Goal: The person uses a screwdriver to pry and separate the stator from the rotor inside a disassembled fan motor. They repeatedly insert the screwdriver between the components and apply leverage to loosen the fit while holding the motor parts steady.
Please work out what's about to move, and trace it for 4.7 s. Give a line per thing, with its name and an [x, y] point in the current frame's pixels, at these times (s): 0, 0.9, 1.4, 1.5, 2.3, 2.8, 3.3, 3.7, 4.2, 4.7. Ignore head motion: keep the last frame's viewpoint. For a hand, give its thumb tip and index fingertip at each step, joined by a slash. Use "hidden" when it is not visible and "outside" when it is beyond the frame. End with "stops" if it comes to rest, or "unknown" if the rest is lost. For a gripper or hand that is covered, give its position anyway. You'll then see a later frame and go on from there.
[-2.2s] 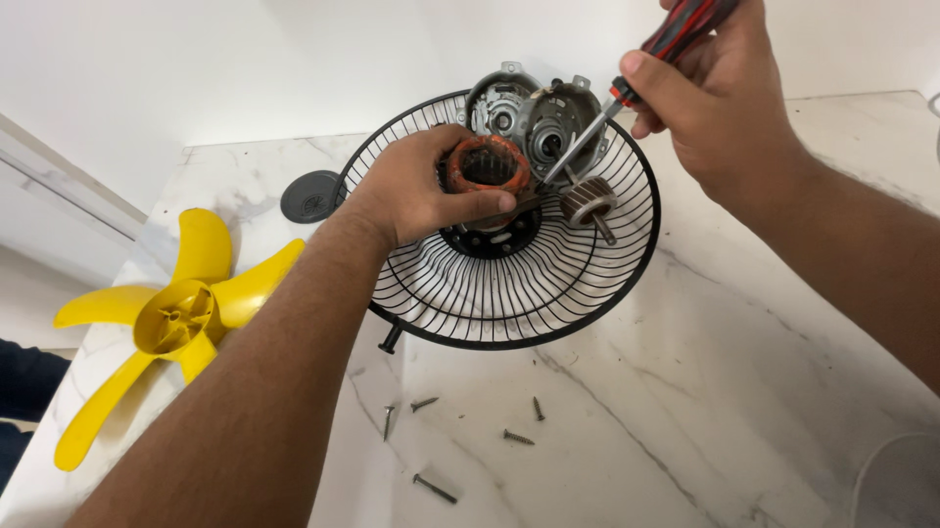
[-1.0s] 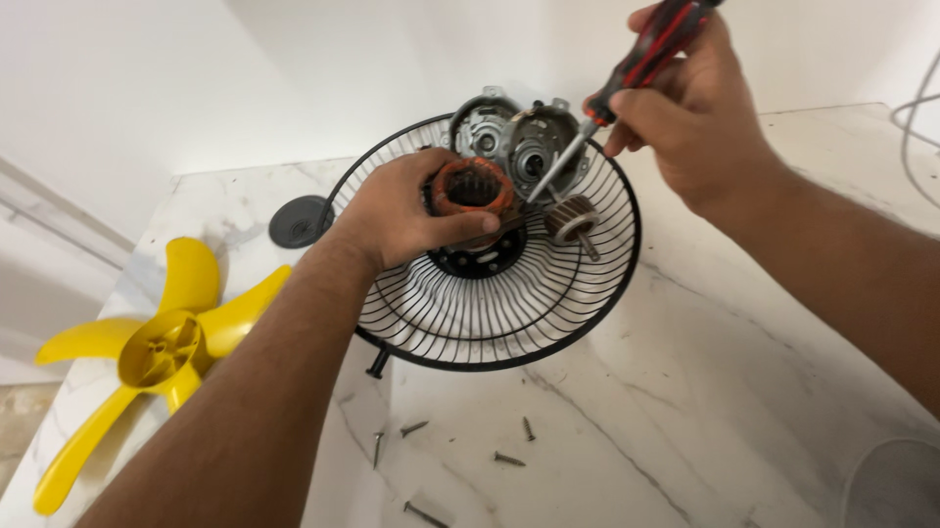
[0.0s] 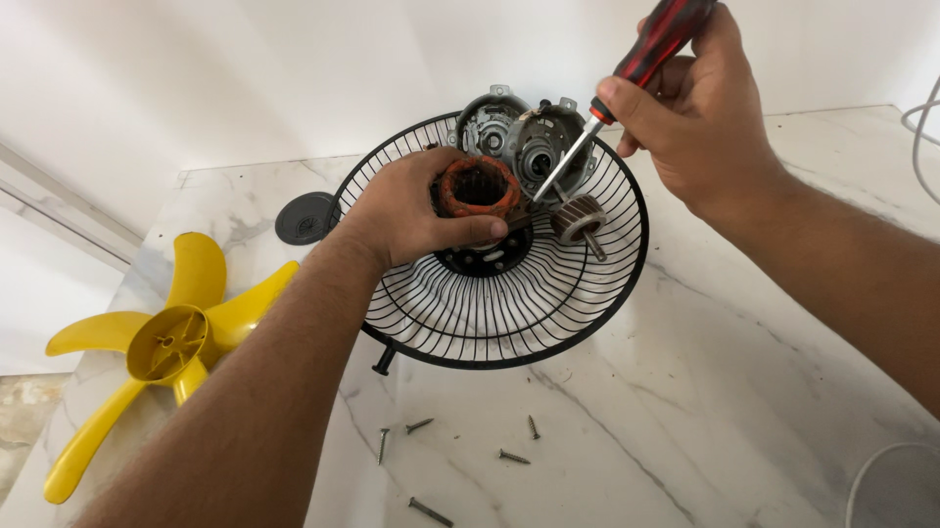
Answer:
right hand: [618, 86]/[653, 28] [610, 84]/[641, 23] [613, 79]/[647, 23] [628, 86]/[650, 22] [625, 81]/[645, 34] [638, 93]/[648, 45] [624, 90]/[633, 37] [622, 94]/[641, 42] [611, 92]/[642, 26] [617, 96]/[636, 29]

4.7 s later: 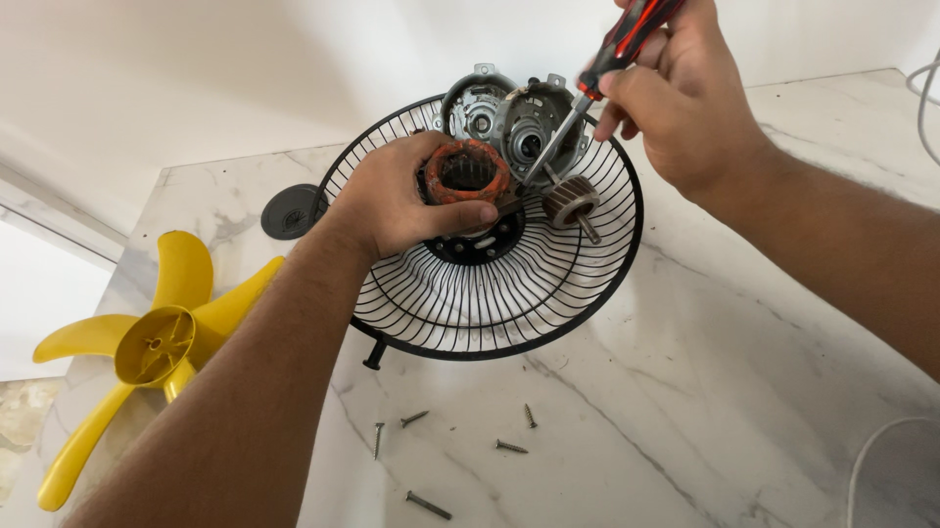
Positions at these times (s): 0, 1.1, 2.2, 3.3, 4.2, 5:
left hand: [490, 225]/[458, 168] [492, 223]/[457, 171] [488, 210]/[460, 164] [461, 216]/[438, 135] stops
right hand: [607, 71]/outside [597, 68]/[618, 7] [604, 68]/[612, 17] [609, 49]/[606, 46] [611, 55]/[608, 56] [611, 36]/[613, 48]

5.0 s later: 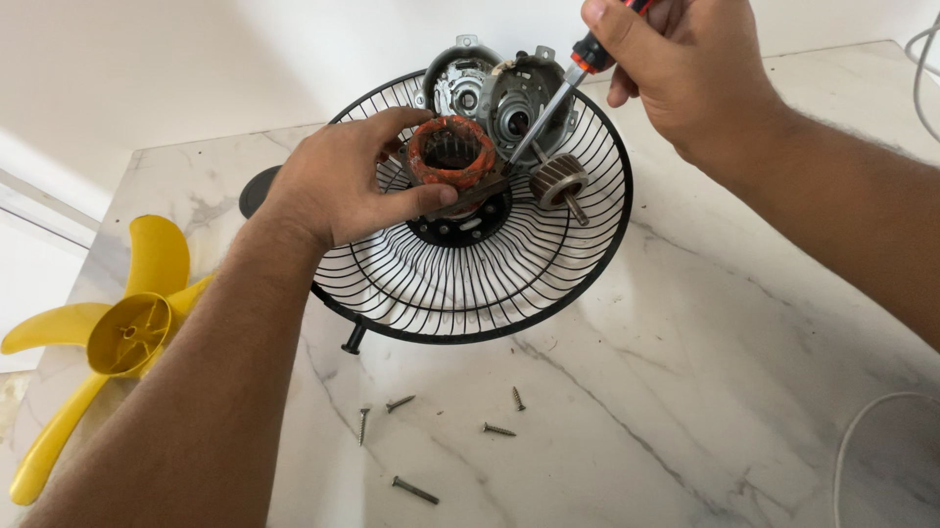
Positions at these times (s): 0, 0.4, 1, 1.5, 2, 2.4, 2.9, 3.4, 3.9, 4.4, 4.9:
red and black screwdriver: [585, 60] [582, 57] [575, 55] [571, 44] [572, 49] [574, 46] [576, 33] [574, 21] [588, 15] [588, 25] [582, 25]
stator with orange copper windings: [451, 160] [451, 160] [451, 159] [446, 160] [444, 161] [444, 157] [443, 142] [435, 128] stops
left hand: [447, 206]/[419, 117] [445, 207]/[418, 116] [444, 208]/[420, 116] [444, 206]/[421, 116] [438, 194]/[421, 118] [435, 185]/[415, 120] [420, 133]/[409, 114] [395, 96]/[408, 111] [449, 160]/[395, 118] [448, 149]/[411, 114] [447, 148]/[411, 104]
right hand: [599, 6]/[602, 19] [596, 17]/[599, 17] [598, 35]/[594, 10] [590, 21]/[577, 25] [580, 23]/[588, 25] [586, 12]/[588, 21] outside outside outside outside outside

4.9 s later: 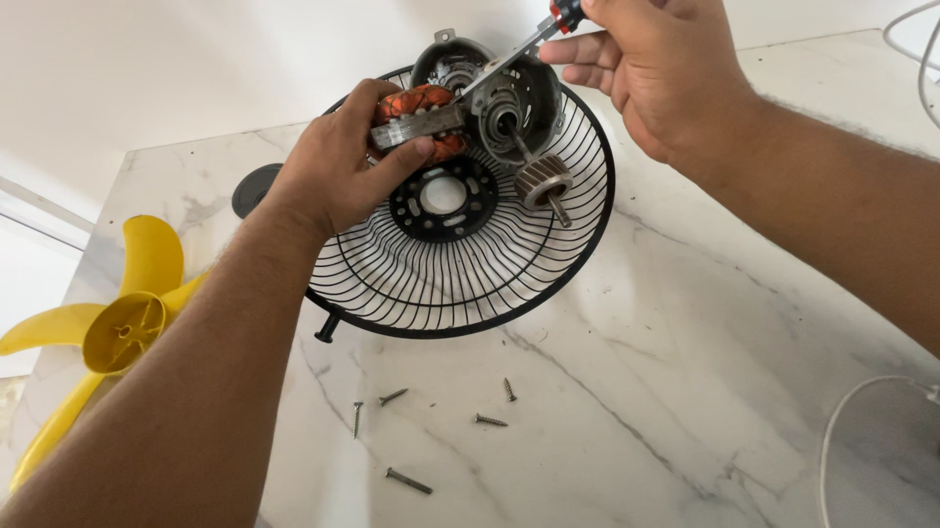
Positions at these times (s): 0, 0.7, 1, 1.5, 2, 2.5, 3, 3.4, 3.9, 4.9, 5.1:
red and black screwdriver: [560, 18] [549, 26] [540, 30] [549, 25] [566, 24] [556, 39] stops
stator with orange copper windings: [417, 125] [415, 130] [414, 128] [420, 131] [424, 136] [422, 143] stops
left hand: [430, 144]/[394, 101] [429, 152]/[396, 104] [431, 150]/[395, 109] [407, 138]/[395, 99] [419, 159]/[390, 95] [425, 174]/[397, 107] [426, 175]/[396, 106] stops
right hand: outside outside outside outside outside outside/[578, 7] outside outside/[580, 5] outside outside/[588, 7] outside/[586, 9]

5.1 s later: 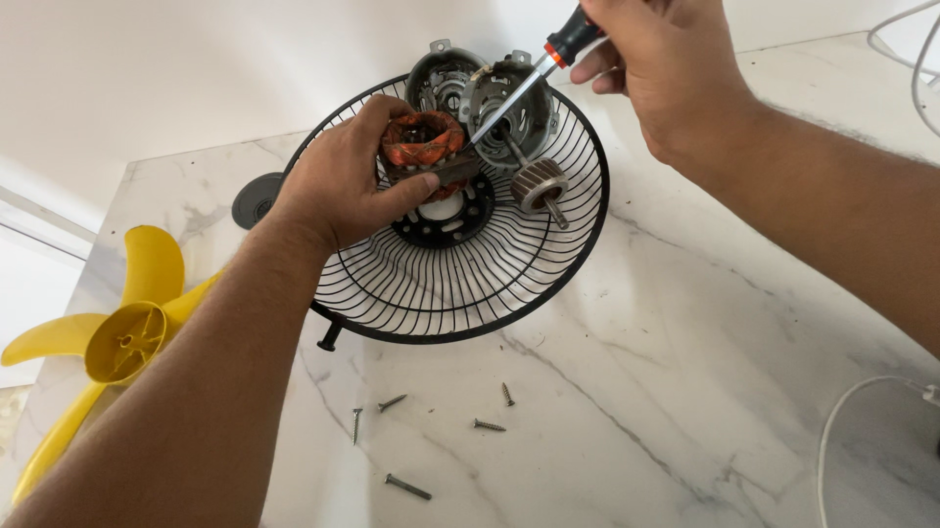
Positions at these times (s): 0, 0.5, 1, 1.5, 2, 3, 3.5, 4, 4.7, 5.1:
red and black screwdriver: [557, 53] [549, 66] [556, 49] [557, 52] [555, 52] [555, 57] [546, 61] [542, 60] stops
left hand: [431, 188]/[402, 114] [425, 175]/[397, 109] [425, 174]/[400, 109] [432, 170]/[396, 108] stops
right hand: outside/[585, 19] [587, 7]/[575, 25] outside/[588, 13] outside/[584, 17] [601, 1]/[587, 12] outside/[603, 17] outside/[602, 19] outside/[604, 11] outside/[595, 12] outside/[598, 14]

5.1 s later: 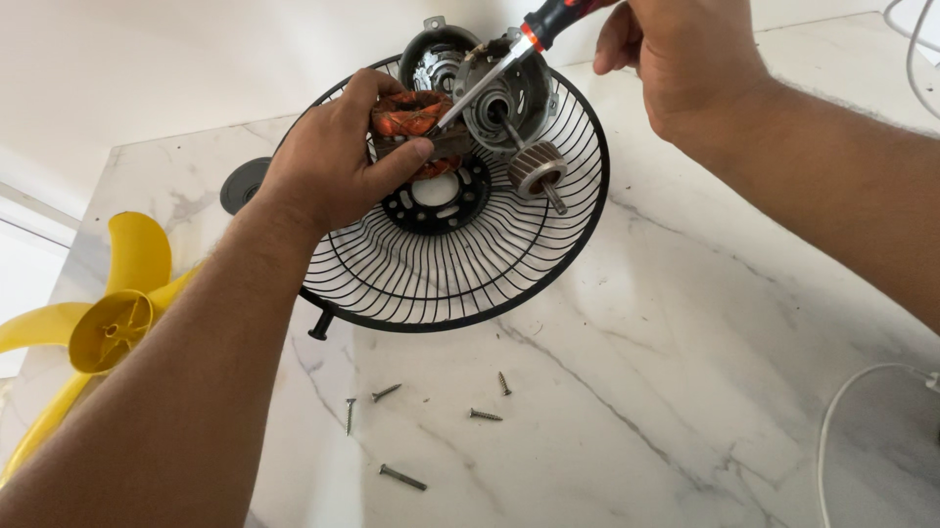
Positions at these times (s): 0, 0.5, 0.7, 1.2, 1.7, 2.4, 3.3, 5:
red and black screwdriver: [532, 37] [527, 42] [527, 41] [572, 21] [568, 11] [547, 30] stops
left hand: [424, 150]/[390, 94] [426, 149]/[389, 95] [424, 150]/[388, 96] [425, 149]/[388, 95] [426, 147]/[390, 91] [426, 149]/[388, 95] [428, 151]/[390, 98] [432, 171]/[385, 80]
right hand: outside outside outside outside outside outside outside outside/[580, 3]

